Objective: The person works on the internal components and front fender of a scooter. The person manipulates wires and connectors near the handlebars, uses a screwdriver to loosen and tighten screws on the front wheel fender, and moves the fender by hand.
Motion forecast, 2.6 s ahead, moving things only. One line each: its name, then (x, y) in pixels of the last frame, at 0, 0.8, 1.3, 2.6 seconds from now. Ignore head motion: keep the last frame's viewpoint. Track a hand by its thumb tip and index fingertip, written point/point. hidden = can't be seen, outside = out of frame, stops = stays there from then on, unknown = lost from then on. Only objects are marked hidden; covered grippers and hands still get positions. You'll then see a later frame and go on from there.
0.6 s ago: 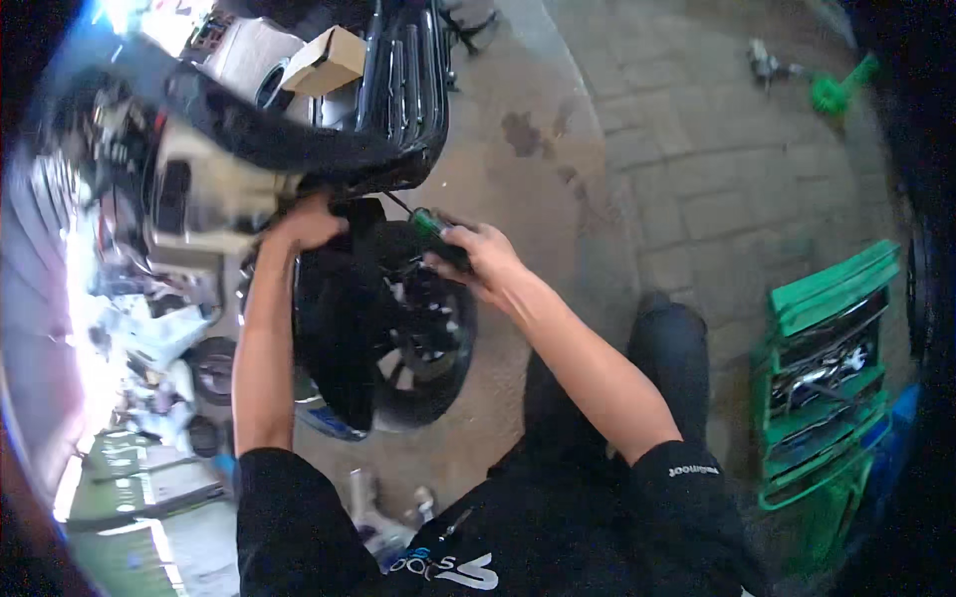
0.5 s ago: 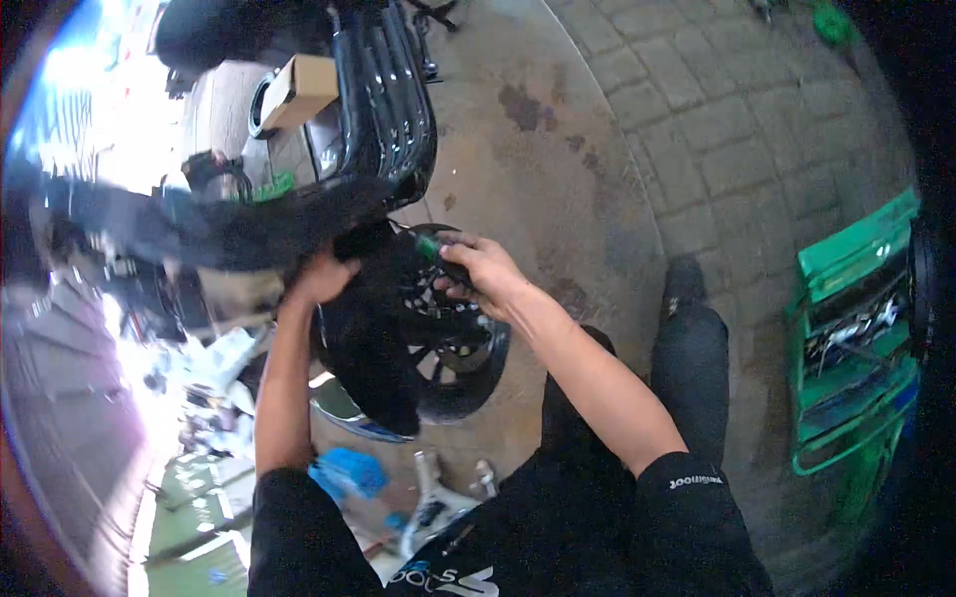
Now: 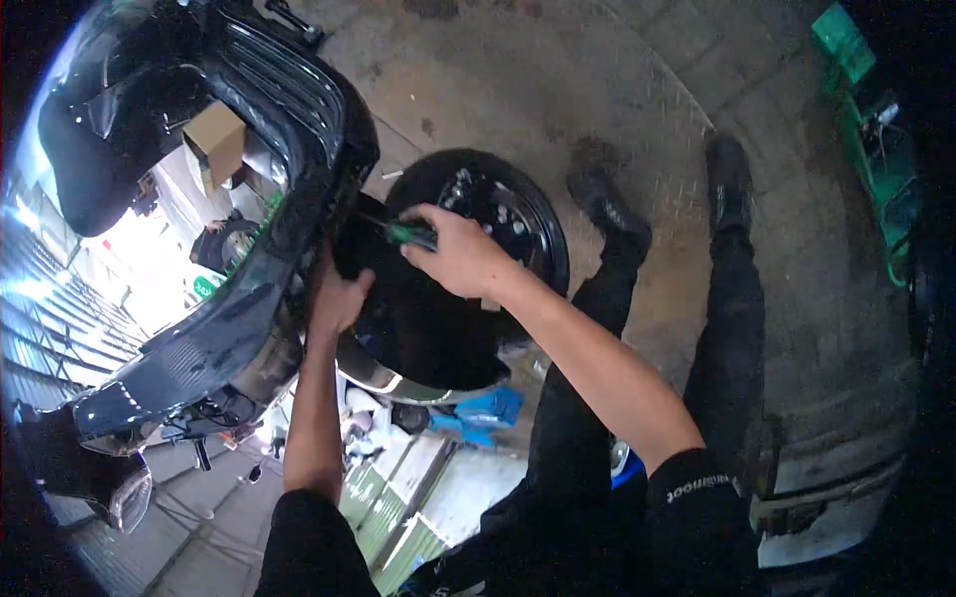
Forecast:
left hand: (371, 287)/(332, 241) (376, 268)/(337, 218) (379, 269)/(336, 215) (384, 273)/(344, 223)

